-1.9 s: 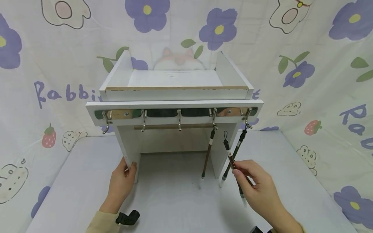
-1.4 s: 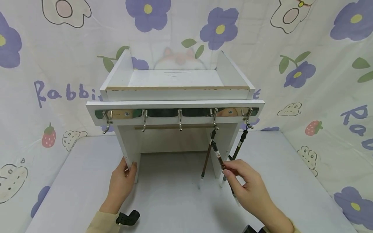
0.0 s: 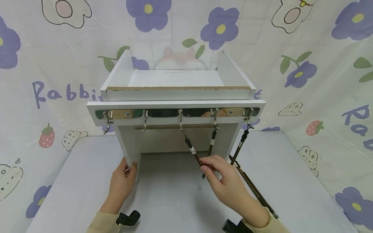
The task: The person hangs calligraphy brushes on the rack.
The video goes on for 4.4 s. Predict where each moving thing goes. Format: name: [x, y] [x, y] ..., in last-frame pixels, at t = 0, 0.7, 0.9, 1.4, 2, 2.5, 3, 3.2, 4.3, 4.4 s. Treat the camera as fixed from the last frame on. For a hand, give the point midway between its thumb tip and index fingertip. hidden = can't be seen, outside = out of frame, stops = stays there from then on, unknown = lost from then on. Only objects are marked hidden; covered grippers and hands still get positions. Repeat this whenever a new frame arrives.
reddish-brown calligraphy brush: [201, 164] [197, 163] [197, 163] [196, 163] [195, 163] [190, 163] [185, 162] [183, 161] [180, 159] [180, 159]
right hand: [202, 161] [198, 159] [198, 159] [197, 159] [196, 160] [192, 159] [187, 157] [185, 156] [186, 157] [187, 159]

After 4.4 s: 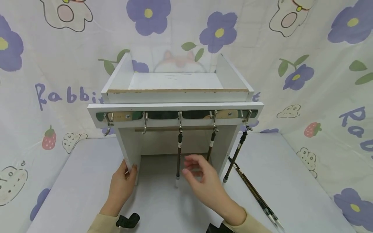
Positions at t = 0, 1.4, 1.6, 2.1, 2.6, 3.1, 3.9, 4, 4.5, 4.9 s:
right hand: [187, 160] [219, 178] [224, 178] [236, 175] [246, 174] [248, 176] [248, 178] stops

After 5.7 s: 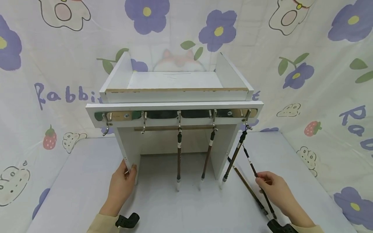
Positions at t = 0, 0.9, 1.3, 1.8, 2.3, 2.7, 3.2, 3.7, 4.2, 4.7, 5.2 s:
dark brown calligraphy brush: [258, 178] [263, 171] [260, 167] [258, 167] hidden [227, 171] [215, 170] [201, 174] [177, 167] [168, 163] [168, 163]
right hand: [251, 171] [258, 162] [258, 161] [258, 160] [247, 162] [227, 167] [211, 165] [200, 166] [184, 164] [178, 161] [178, 162]

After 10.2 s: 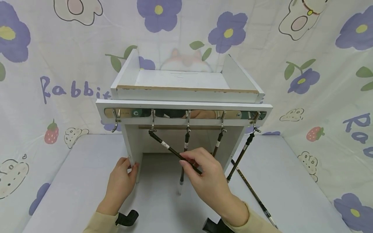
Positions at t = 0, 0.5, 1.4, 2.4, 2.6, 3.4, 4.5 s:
dark brown calligraphy brush: [182, 157] [182, 156] [183, 155] [182, 160] [179, 164] [161, 164] [155, 159]
right hand: [185, 156] [185, 155] [187, 153] [187, 159] [183, 162] [166, 163] [164, 160]

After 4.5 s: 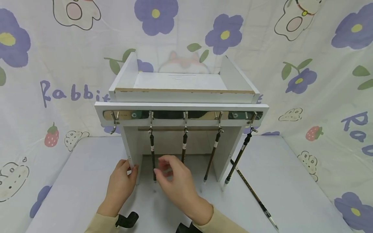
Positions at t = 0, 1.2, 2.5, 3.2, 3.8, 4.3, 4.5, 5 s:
brown calligraphy brush with gold lettering: [251, 188] [251, 188] [251, 188] [251, 188] [248, 187] [248, 187] [248, 186] [253, 178]
right hand: [163, 161] [209, 180] [247, 174] [245, 177] [245, 179] [245, 179] [245, 178] [249, 172]

